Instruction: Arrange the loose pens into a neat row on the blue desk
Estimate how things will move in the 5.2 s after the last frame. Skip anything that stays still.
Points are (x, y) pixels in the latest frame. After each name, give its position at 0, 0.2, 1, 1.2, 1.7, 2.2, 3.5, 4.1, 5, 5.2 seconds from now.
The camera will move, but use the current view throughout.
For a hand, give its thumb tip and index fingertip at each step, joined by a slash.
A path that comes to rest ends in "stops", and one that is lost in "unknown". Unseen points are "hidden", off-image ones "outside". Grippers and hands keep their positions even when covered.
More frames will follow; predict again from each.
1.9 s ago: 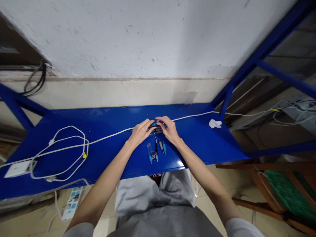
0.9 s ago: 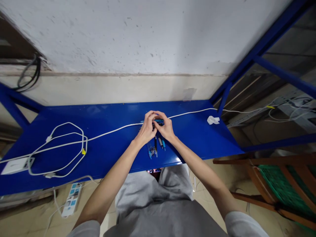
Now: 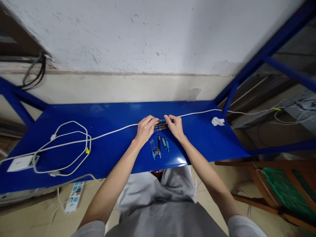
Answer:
blue gel pen: (161, 121) (162, 120) (162, 121) (162, 118) (162, 121) (158, 133) (157, 133) stops
left hand: (157, 122)/(159, 121) (157, 121)/(159, 118) (158, 122)/(158, 122) (157, 121)/(158, 119) (157, 121)/(158, 120) (151, 136)/(152, 134) (146, 137)/(150, 134) (149, 143)/(148, 149) (148, 142)/(148, 142) (147, 142)/(147, 142)
right hand: (164, 116)/(168, 124) (161, 120)/(161, 119) (165, 116)/(168, 126) (163, 118)/(164, 119) (164, 117)/(164, 123) (165, 135)/(162, 133) (168, 132)/(166, 134) (157, 163)/(155, 136) (159, 160)/(154, 133) (159, 160)/(154, 133)

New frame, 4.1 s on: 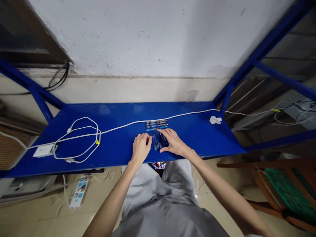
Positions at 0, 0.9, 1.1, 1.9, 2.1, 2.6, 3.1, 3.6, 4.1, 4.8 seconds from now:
clear pen barrel with blue clip: (155, 144) hidden hidden (159, 119) (158, 118) (159, 116) (155, 116) stops
pen ink refill: (160, 140) (160, 139) (160, 139) (167, 111) (165, 110) (165, 109) (160, 116) stops
left hand: (151, 137)/(150, 142) (150, 137)/(150, 137) (149, 137)/(149, 137) (159, 118)/(163, 116) (158, 117)/(161, 117) (159, 117)/(162, 115) (155, 116)/(158, 116) (155, 116)/(156, 118) stops
right hand: (158, 155)/(157, 130) (160, 153)/(156, 129) (160, 153)/(156, 129) (161, 116)/(166, 105) (160, 117)/(163, 107) (162, 115)/(163, 107) (165, 114)/(160, 110) (166, 114)/(167, 110) (159, 146)/(158, 140) (160, 143)/(159, 141)

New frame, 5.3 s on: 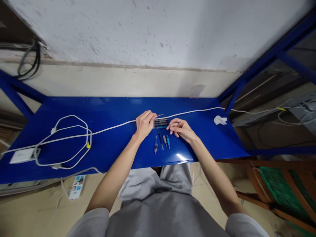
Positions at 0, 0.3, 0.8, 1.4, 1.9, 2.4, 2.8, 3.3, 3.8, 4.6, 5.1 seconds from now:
clear pen barrel with blue clip: (156, 116) (157, 117) (157, 117) (158, 118) (158, 118) (161, 118) (160, 119) (161, 120) (163, 119) (161, 118) (160, 119)
blue pen grip tip: (168, 142) (168, 142) (168, 142) (168, 142) (168, 142) (168, 142) (168, 142) (172, 131) (170, 118) (168, 117) (166, 118)
left hand: (155, 115)/(157, 118) (156, 116)/(158, 118) (156, 116)/(157, 119) (157, 117)/(157, 119) (159, 118)/(159, 120) (164, 124)/(163, 123) (160, 121)/(162, 119) (160, 122)/(161, 122) (162, 122)/(164, 120) (161, 121)/(162, 120) (161, 121)/(162, 118)
right hand: (170, 129)/(170, 124) (172, 122)/(173, 118) (167, 118)/(166, 116) (165, 118)/(164, 116) (164, 118)/(164, 117) (162, 121)/(166, 126) (167, 140)/(166, 129) (170, 136)/(168, 126) (176, 112)/(170, 118) (174, 113)/(169, 115) (171, 115)/(167, 116)

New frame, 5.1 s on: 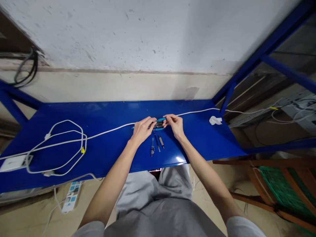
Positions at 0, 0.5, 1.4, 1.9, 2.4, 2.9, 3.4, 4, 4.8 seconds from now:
clear pen barrel with blue clip: (156, 121) (156, 121) (157, 122) (158, 123) (158, 122) (156, 123) (153, 134) stops
blue pen grip tip: (161, 120) (161, 121) (161, 123) (161, 123) (161, 123) (163, 122) (160, 132) stops
left hand: (156, 123)/(158, 120) (158, 129)/(166, 116) (157, 124)/(158, 123) (157, 124)/(158, 123) (158, 124)/(158, 123) (154, 122)/(154, 119) (150, 134)/(151, 133) (148, 134)/(150, 133) (151, 139)/(148, 140)
right hand: (166, 116)/(163, 117) (162, 119)/(159, 121) (162, 119)/(167, 127) (160, 121)/(161, 126) (162, 120)/(162, 126) (164, 120)/(162, 121) (161, 131)/(161, 129) (156, 139)/(158, 140) (161, 137)/(162, 138)

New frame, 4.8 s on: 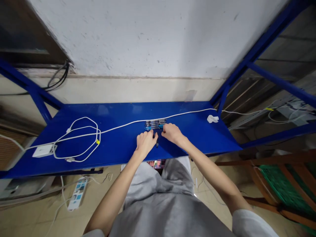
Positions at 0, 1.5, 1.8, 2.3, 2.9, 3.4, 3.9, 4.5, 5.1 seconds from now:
clear pen barrel with black clip: (156, 141) (159, 120) (154, 119) (153, 119) (152, 118) (152, 118) (154, 120) (157, 121) (157, 122)
pen ink refill: hidden (163, 120) (157, 116) (157, 116) (155, 115) (155, 115) (157, 118) hidden hidden
left hand: (155, 134)/(152, 135) (159, 122)/(159, 123) (152, 121)/(154, 122) (152, 120)/(153, 122) (151, 120)/(152, 121) (151, 119)/(152, 122) (152, 121)/(154, 122) (157, 124)/(158, 127) (158, 125)/(159, 127)
right hand: (164, 132)/(165, 133) (162, 119)/(160, 126) (156, 144)/(153, 139) (156, 142)/(150, 136) (151, 142)/(150, 139) (154, 139)/(155, 139) (164, 127)/(164, 129) (165, 123)/(165, 124) (165, 124)/(164, 125)

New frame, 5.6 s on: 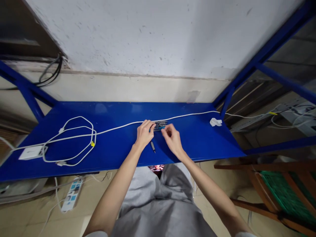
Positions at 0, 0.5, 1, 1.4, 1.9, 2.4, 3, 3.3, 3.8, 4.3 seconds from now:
gray pen grip tip: (153, 146) hidden hidden hidden hidden hidden hidden hidden (163, 120) hidden
clear pen barrel with black clip: (154, 123) (155, 122) (156, 122) (156, 121) (161, 121) (161, 120) (156, 121) (157, 118) (156, 118) hidden
left hand: (155, 124)/(156, 126) (153, 123)/(154, 124) (153, 123)/(155, 124) (154, 124)/(156, 125) (161, 126)/(163, 123) (158, 122)/(164, 119) (156, 123)/(159, 120) (164, 140)/(174, 131) unknown
right hand: (162, 129)/(163, 131) (166, 125)/(165, 125) (169, 122)/(167, 122) (166, 122)/(164, 122) (166, 121)/(164, 127) (165, 119)/(163, 119) (159, 123)/(158, 121) (166, 120)/(165, 120) (165, 120)/(164, 120) unknown

